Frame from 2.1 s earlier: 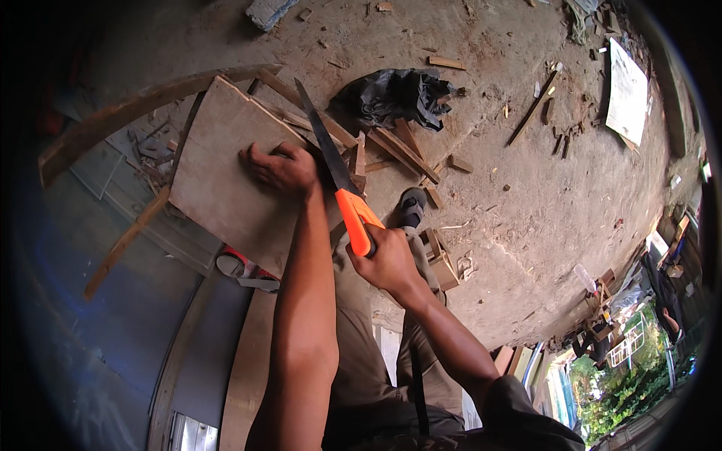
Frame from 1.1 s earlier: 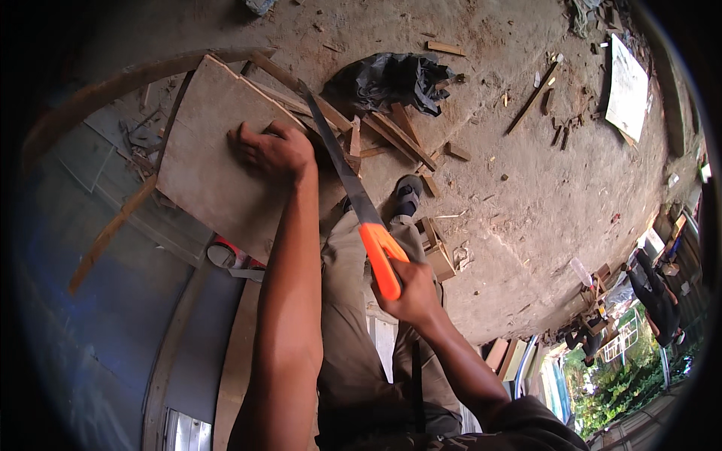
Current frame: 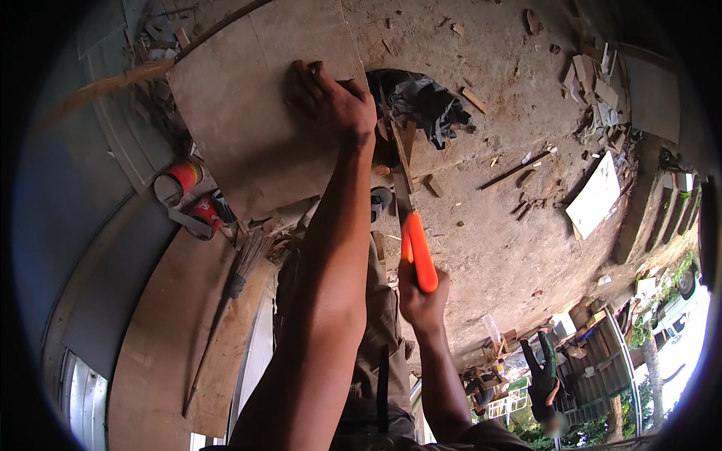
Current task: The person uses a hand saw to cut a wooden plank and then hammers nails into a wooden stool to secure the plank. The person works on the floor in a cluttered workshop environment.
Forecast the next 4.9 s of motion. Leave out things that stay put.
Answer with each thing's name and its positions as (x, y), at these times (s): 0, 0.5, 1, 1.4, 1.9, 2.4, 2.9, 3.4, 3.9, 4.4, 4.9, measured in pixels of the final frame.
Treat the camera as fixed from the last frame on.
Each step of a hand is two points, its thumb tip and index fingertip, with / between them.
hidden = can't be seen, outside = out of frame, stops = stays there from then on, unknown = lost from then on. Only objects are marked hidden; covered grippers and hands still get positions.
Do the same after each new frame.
hand saw with orange handle: (406, 206) (410, 241) (396, 268) (386, 171) (388, 158) (400, 220) (403, 259) (411, 237) (404, 221) (405, 222) (408, 214)
short dark wooden plank: (384, 152) (383, 153) (377, 157) (369, 157) (375, 158) (381, 159) (384, 158) (380, 160) (377, 157) (373, 157) (378, 159)
left hand: (349, 84)/(323, 65) (348, 82)/(321, 63) (343, 81)/(321, 62) (336, 80)/(316, 62) (347, 86)/(337, 66) stops
right hand: (402, 266)/(406, 277) (403, 300)/(404, 299) (391, 300)/(393, 315) (377, 233)/(378, 234) (378, 221)/(384, 222) (394, 284)/(396, 285) (397, 309)/(400, 312) (401, 291)/(404, 290) (403, 278)/(406, 288) (406, 275)/(412, 286) (411, 275)/(414, 283)

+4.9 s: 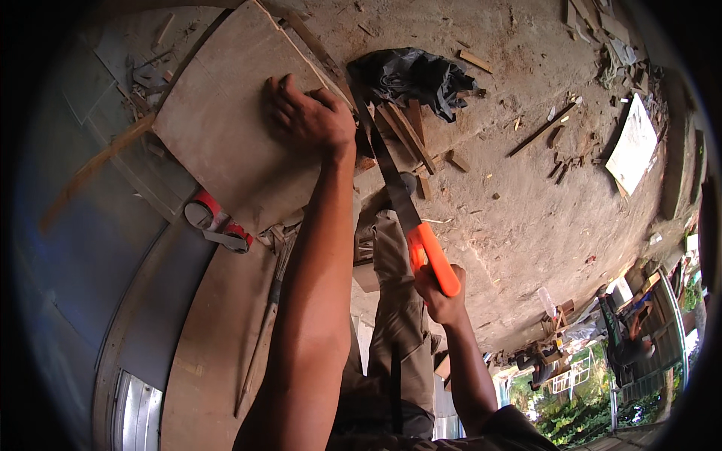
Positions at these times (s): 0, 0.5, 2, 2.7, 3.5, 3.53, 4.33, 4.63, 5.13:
hand saw with orange handle: (404, 205) (399, 203) (385, 183) (376, 163) (430, 232) (436, 225) (422, 137) stops
short dark wooden plank: (363, 152) (366, 151) (364, 138) (350, 149) (353, 146) (353, 146) (345, 127) (353, 123) (412, 146)
left hand: (313, 92)/(290, 76) (316, 94)/(293, 76) (315, 93)/(293, 78) (310, 90)/(290, 74) (310, 90)/(286, 76) (310, 91)/(287, 76) (306, 111)/(299, 81) (311, 133)/(316, 105) (256, 188)/(237, 166)
right hand: (414, 272)/(421, 279) (406, 260)/(412, 268) (391, 248)/(399, 254) (384, 247)/(387, 243) (423, 282)/(430, 282) (428, 279)/(434, 277) (394, 143)/(403, 116) (364, 150)/(358, 129) (418, 181)/(421, 163)

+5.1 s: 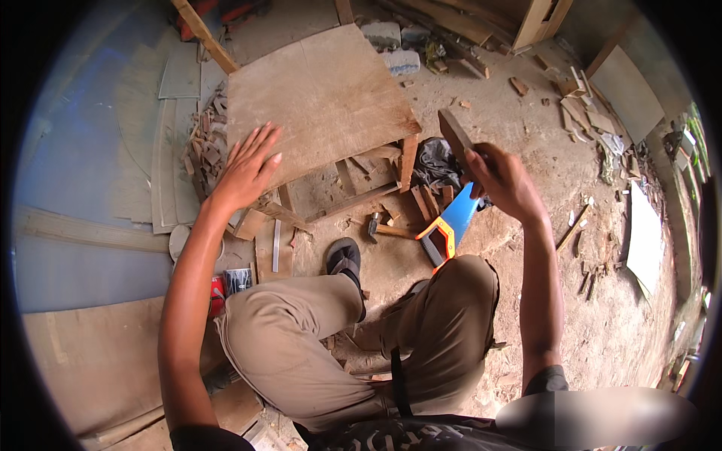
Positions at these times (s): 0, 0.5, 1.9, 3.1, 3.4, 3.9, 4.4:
short dark wooden plank: (457, 138) (392, 190) (300, 186) (289, 189) (284, 189) stops
left hand: (275, 157)/(272, 131) (261, 187)/(251, 181) (276, 207)/(274, 198) (287, 203)/(280, 192) (284, 204)/(279, 189) (265, 207)/(267, 201) (283, 205)/(280, 193)
right hand: (468, 156)/(466, 158) (402, 198)/(390, 196) (291, 201)/(296, 183) (288, 194)/(287, 181) (285, 193)/(286, 179) (280, 195)/(280, 179) (286, 195)/(284, 180)

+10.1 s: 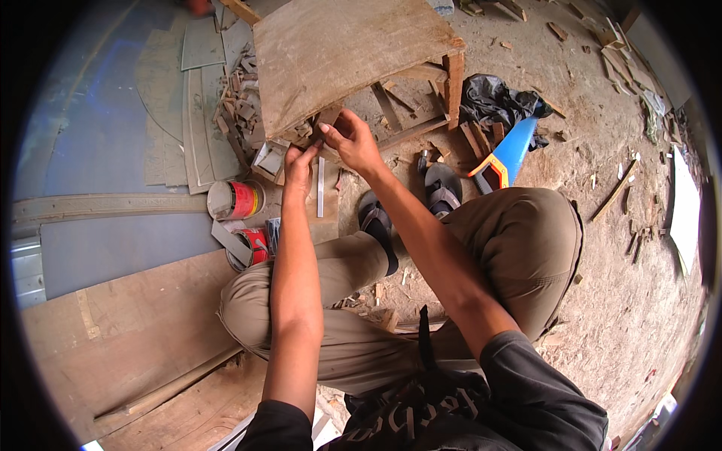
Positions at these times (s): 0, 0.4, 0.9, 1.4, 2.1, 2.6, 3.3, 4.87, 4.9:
short dark wooden plank: (324, 123) (325, 122) (329, 120) (324, 122) (325, 123) (328, 123) (409, 197) stops
claw hammer with wooden handle: (425, 158) (425, 158) (425, 158) (425, 158) (425, 158) (425, 158) (425, 158) (357, 181) (355, 181)
left hand: (318, 143)/(318, 129) (316, 144)/(316, 129) (315, 139)/(313, 126) (318, 138)/(314, 125) (308, 143)/(311, 130) (289, 142)/(301, 122) (286, 83)/(261, 75) (280, 79)/(259, 90) (280, 79)/(259, 90)
right hand: (323, 126)/(325, 117) (322, 125)/(323, 117) (322, 125)/(323, 114) (321, 127)/(319, 119) (320, 126)/(319, 117) (322, 125)/(321, 115) (406, 181)/(418, 178) (360, 170)/(355, 167) (355, 172)/(350, 169)

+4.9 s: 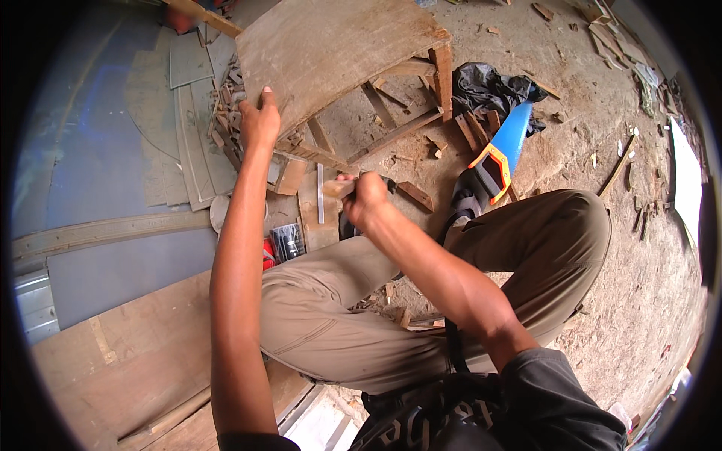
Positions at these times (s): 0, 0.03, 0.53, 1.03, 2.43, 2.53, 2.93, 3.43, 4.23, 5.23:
short dark wooden plank: (415, 196) (415, 196) (415, 196) (415, 196) (415, 196) (415, 196) (415, 196) (415, 196) (380, 171) (256, 134)
claw hammer with wooden handle: (357, 186) (354, 187) (319, 199) (353, 188) (304, 200) (326, 205) (321, 200) (416, 175) (440, 171) (440, 171)
left hand: (270, 87)/(250, 100) (270, 87)/(250, 101) (265, 88)/(247, 102) (263, 88)/(249, 104) (251, 90)/(244, 103) (251, 90)/(244, 103) (251, 90)/(243, 102) (257, 87)/(245, 97) stops
right hand: (360, 172)/(355, 168) (355, 174)/(349, 171) (326, 182)/(315, 184) (357, 169)/(348, 169) (311, 188)/(300, 193) (330, 191)/(320, 196) (327, 185)/(314, 186) (411, 182)/(414, 193) (409, 179)/(415, 164) (311, 129)/(313, 116)

